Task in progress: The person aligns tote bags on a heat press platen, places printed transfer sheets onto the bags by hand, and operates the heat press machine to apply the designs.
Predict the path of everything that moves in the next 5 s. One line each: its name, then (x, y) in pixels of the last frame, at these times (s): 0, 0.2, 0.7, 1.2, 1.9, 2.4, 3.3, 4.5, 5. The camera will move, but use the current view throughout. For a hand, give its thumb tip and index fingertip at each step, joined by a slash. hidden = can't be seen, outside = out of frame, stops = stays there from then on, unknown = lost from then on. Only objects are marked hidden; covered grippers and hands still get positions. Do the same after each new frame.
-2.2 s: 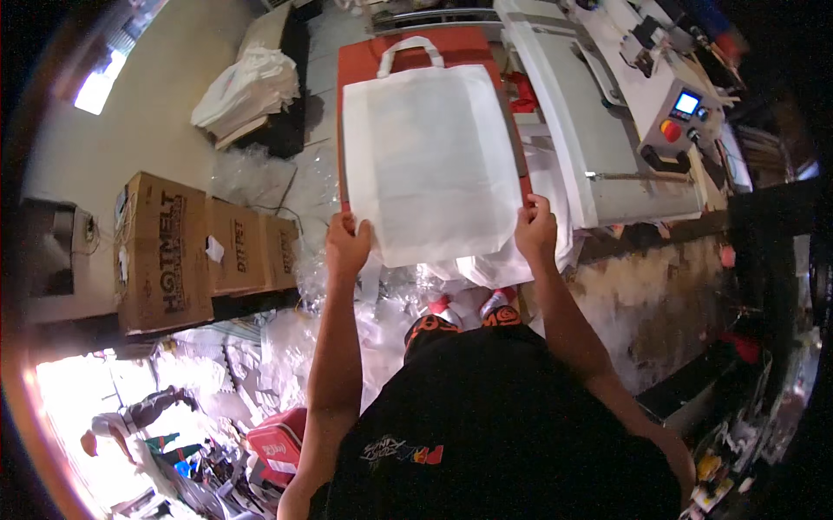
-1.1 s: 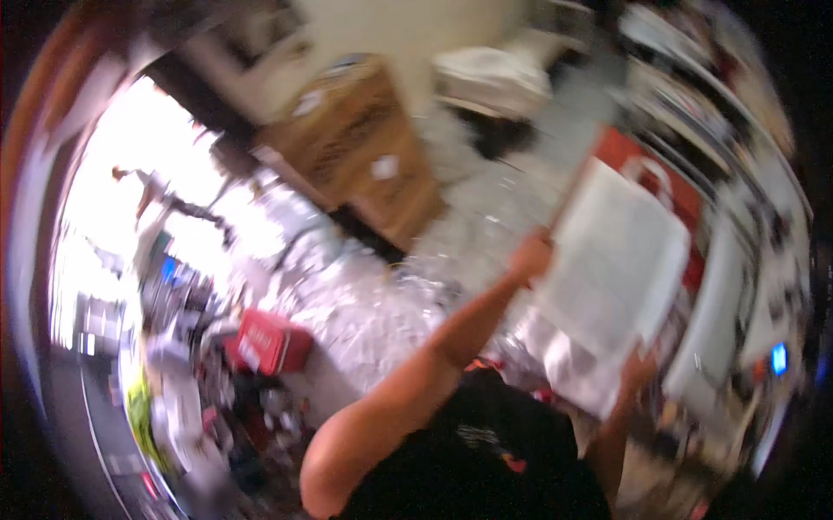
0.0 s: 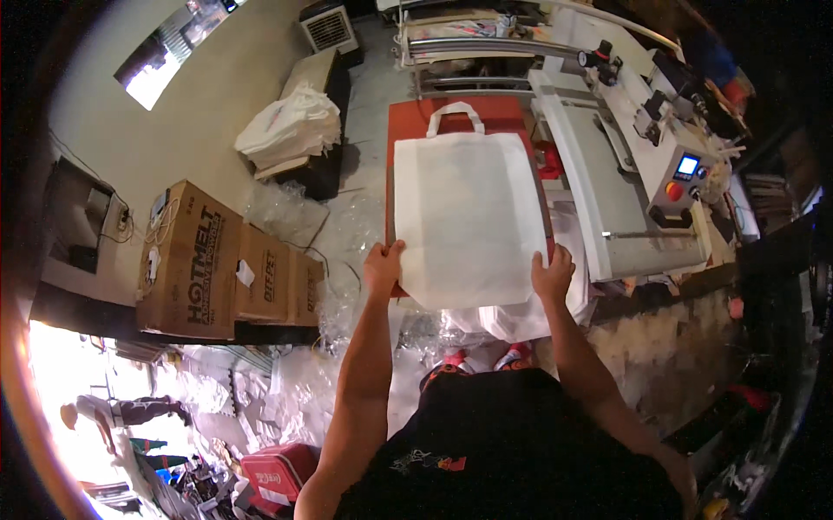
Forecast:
left hand: (401, 243)/(390, 258) (397, 241)/(386, 253) (393, 249)/(383, 239) (400, 253)/(382, 246) (322, 300)/(321, 298) (339, 312)/(345, 315) (407, 264)/(399, 253) (407, 262)/(404, 253) (391, 363)/(390, 363)
right hand: (538, 254)/(557, 242) (536, 252)/(556, 240) (542, 255)/(555, 241) (540, 253)/(548, 244) (561, 312)/(563, 311) (592, 407)/(596, 410) (542, 251)/(547, 240) (541, 256)/(558, 237) (601, 374)/(605, 371)

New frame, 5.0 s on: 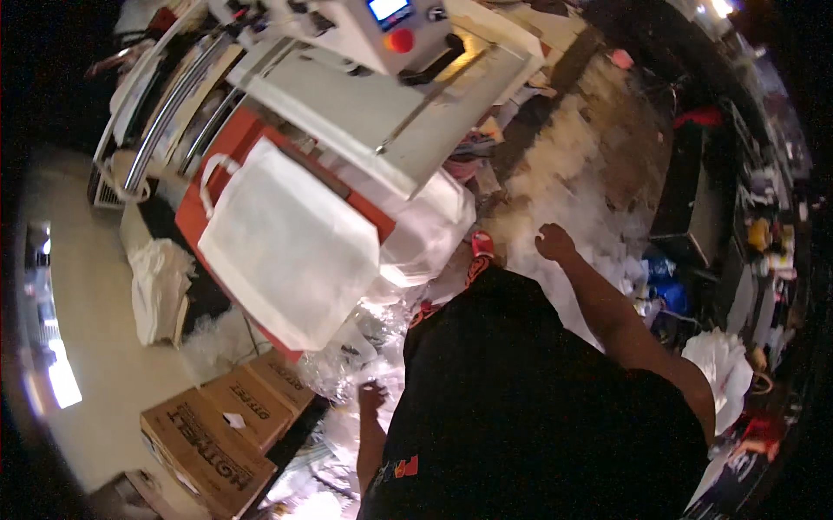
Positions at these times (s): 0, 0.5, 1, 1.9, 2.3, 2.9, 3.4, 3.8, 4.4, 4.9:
printed logo transfer sheet: hidden hidden hidden (350, 260) (251, 268) (240, 261) (242, 257) (231, 287) stops
heat press head with control panel: (358, 58) (358, 58) (358, 58) (358, 58) (358, 58) (358, 58) (358, 58) (358, 58) (371, 48) (309, 124)
left hand: (372, 379)/(373, 379) (402, 341)/(403, 354) (437, 354)/(427, 369) (343, 289)/(338, 279) (239, 272)/(232, 270) (272, 291)/(255, 283) (273, 293)/(257, 284) (242, 334)/(234, 324) (378, 412)/(376, 412) (380, 402)/(387, 399)
right hand: (536, 238)/(539, 230) (518, 151)/(516, 152) (480, 144)/(482, 140) (410, 176)/(407, 168) (296, 192)/(294, 175) (317, 223)/(305, 200) (318, 224)/(307, 201) (310, 214)/(293, 193) (410, 63)/(433, 64) (329, 165)/(355, 155)

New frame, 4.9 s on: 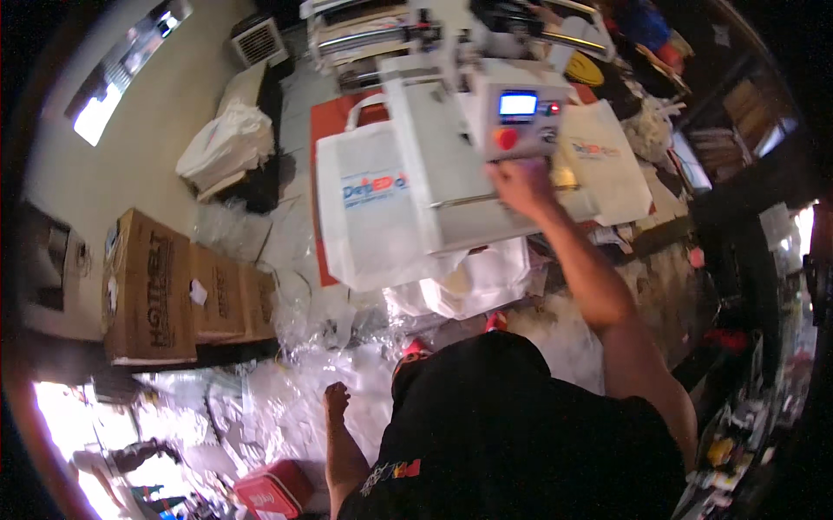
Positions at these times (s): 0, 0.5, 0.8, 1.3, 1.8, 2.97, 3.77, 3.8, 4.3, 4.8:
heat press head with control panel: (488, 136) (447, 145) (469, 145) (415, 150) (375, 171) (389, 153) (374, 166) stops
left hand: (338, 382)/(345, 385) (391, 421)/(387, 417) (371, 398)/(376, 402) (370, 390)/(369, 390) (457, 432)/(461, 432) (556, 455)/(559, 453) (544, 442)/(542, 444) (545, 445)/(542, 447) (503, 454)/(501, 452) (548, 436)/(545, 437)
right hand: (488, 172)/(505, 180) (427, 193)/(443, 192) (465, 192)/(474, 185) (420, 196)/(414, 180) (369, 209)/(341, 196) (367, 185)/(349, 174) (447, 254)/(438, 240) (471, 266)/(465, 258) (613, 202)/(613, 193) (525, 276)/(529, 270)

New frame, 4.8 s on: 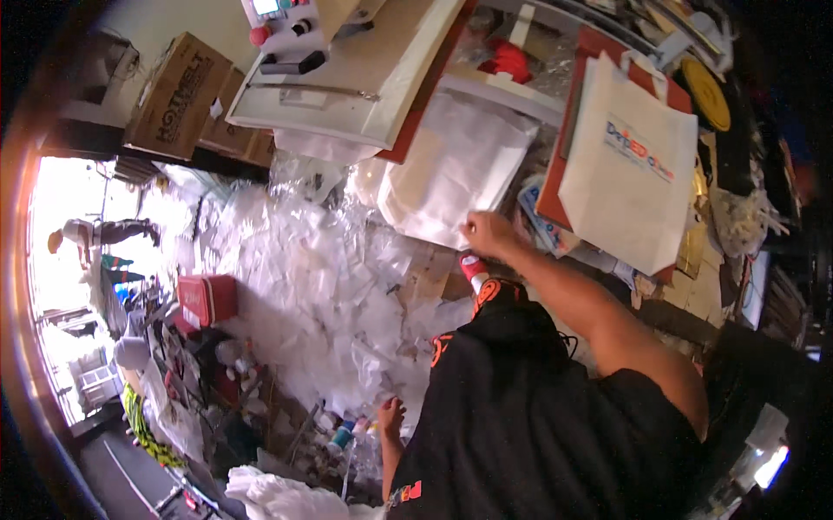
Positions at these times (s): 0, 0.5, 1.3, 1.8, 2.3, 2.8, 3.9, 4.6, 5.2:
white tote bag: (456, 166) (459, 173) (455, 164) (454, 175) (451, 172) (428, 231) (558, 393) (665, 409) (714, 103)
left hand: (400, 399)/(400, 398) (421, 426)/(425, 428) (372, 410)/(377, 406) (419, 418)/(420, 416) (405, 387)/(407, 384) (375, 359)/(388, 353) (507, 365)/(507, 355) (610, 418)/(623, 371) (618, 21)/outside
right hand: (460, 228)/(473, 226) (483, 204)/(497, 212) (500, 223)/(504, 233) (489, 209)/(491, 212) (487, 200)/(482, 201) (474, 260)/(467, 261) (616, 387)/(629, 368) (734, 405)/(750, 385) (794, 211)/(803, 204)

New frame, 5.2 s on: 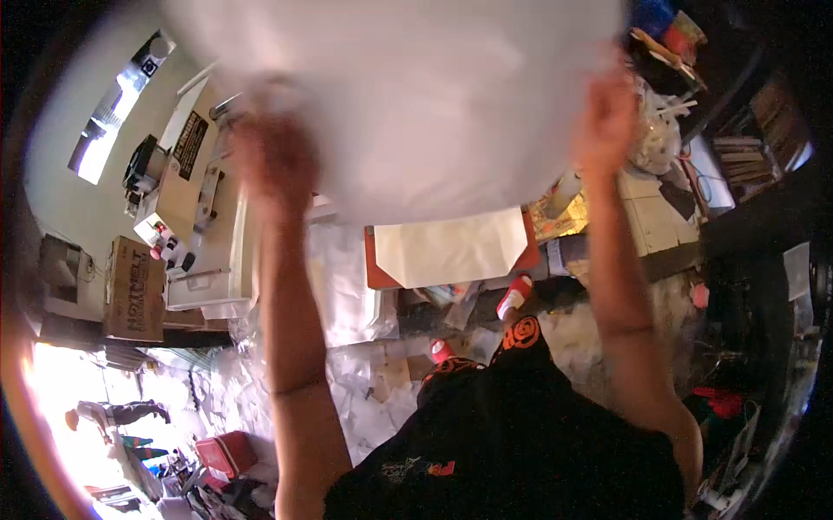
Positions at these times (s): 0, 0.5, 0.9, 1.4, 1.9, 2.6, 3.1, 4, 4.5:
white tote bag: (423, 97) (451, 197) (451, 191) (450, 202) (451, 188) (450, 191) (453, 191) (448, 196) (448, 196)
left hand: (292, 134)/(279, 124) (394, 234)/(388, 217) (416, 221)/(407, 200) (433, 175)/(423, 152) (382, 247)/(375, 245) (393, 248)/(380, 253) (384, 236)/(377, 242) (413, 453)/(412, 455) (415, 438)/(416, 441)
right hand: (581, 90)/(589, 70) (521, 212)/(519, 200) (504, 199)/(506, 183) (468, 146)/(467, 126) (534, 224)/(542, 219) (526, 233)/(532, 224) (533, 229)/(540, 223) (489, 284)/(493, 285) (496, 282)/(497, 285)

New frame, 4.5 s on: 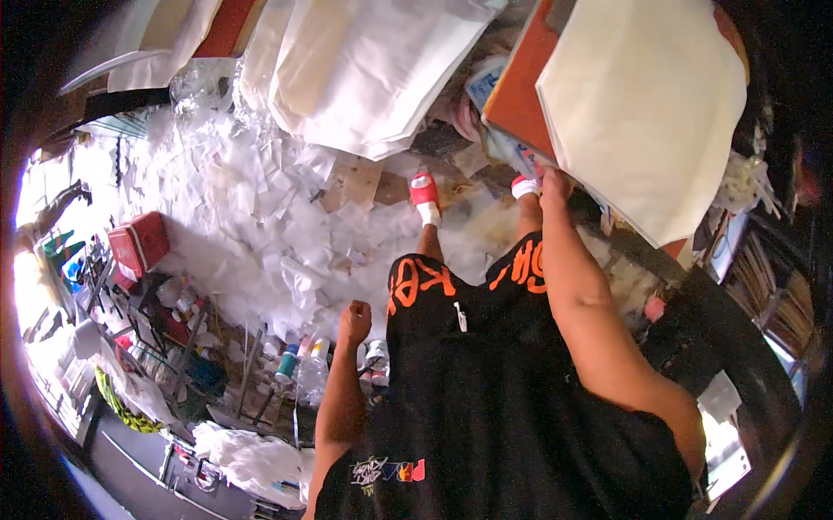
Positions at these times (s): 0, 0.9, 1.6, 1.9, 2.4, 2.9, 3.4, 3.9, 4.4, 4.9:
printed logo transfer sheet: (514, 153) (657, 70) (679, 66) (675, 67) (676, 68) (676, 70) (679, 67) (673, 65) (658, 67) (674, 68)
left hand: (367, 304)/(365, 307) (626, 11)/outside (615, 42)/(623, 18) (610, 36)/(619, 20) (607, 33)/(622, 19) (601, 34)/(620, 18) (608, 34)/(622, 18) (653, 6)/outside (646, 13)/(638, 5) outside
right hand: (551, 164)/(547, 167) (717, 117)/(714, 113) (691, 139)/(708, 127) (688, 138)/(703, 127) (687, 135)/(704, 125) (686, 140)/(704, 127) stops

